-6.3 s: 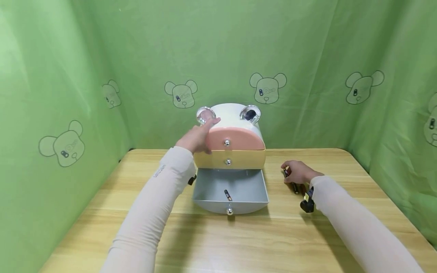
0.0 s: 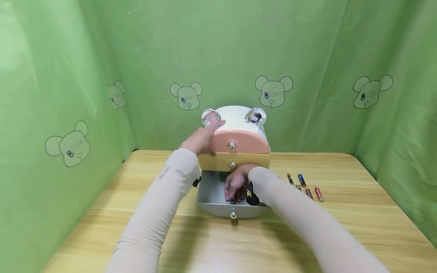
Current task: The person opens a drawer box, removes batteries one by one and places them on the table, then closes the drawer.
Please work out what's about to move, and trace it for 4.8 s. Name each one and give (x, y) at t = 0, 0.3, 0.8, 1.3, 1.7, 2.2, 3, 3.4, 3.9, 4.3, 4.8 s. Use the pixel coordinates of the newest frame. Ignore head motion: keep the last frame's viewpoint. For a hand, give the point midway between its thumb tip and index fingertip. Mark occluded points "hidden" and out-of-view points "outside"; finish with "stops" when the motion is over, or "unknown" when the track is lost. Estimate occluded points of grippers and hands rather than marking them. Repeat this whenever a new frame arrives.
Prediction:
small black and copper battery: (232, 200) (232, 201) (233, 201) (233, 195) (234, 193) (236, 192) (241, 184) (241, 186) (243, 183) (249, 181) (259, 181)
right hand: (239, 199) (239, 199) (241, 200) (244, 197) (246, 196) (248, 195) (250, 188) (249, 189) (251, 187) (256, 184) (266, 184)

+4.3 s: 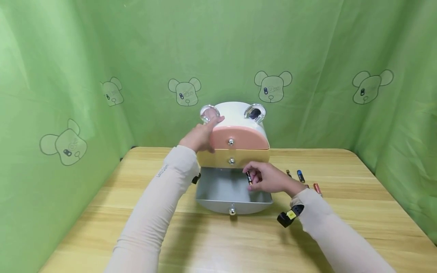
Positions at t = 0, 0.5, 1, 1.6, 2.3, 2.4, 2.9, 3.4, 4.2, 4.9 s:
small black and copper battery: (249, 178) (259, 178) (269, 176) (284, 175) (296, 174) (297, 175) (303, 173) (308, 174) stops
right hand: (256, 181) (265, 181) (276, 179) (290, 177) (302, 175) (303, 175) (307, 173) (313, 174) stops

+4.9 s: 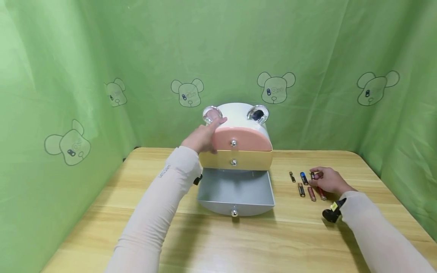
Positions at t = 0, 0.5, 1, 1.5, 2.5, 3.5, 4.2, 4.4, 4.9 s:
right hand: (318, 176) (317, 176) (318, 176) (320, 171) (278, 195) (240, 216) (241, 211) (241, 209) (244, 203)

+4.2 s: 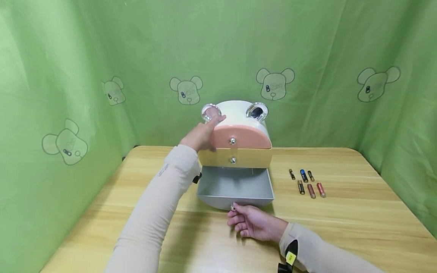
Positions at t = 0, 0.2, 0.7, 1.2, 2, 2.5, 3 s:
gray drawer with silver knob: (235, 189) (235, 187) (236, 186) (236, 181) (235, 178) (235, 176) (235, 174)
right hand: (241, 209) (241, 207) (243, 201) (243, 195) (241, 185) (241, 182) (241, 179)

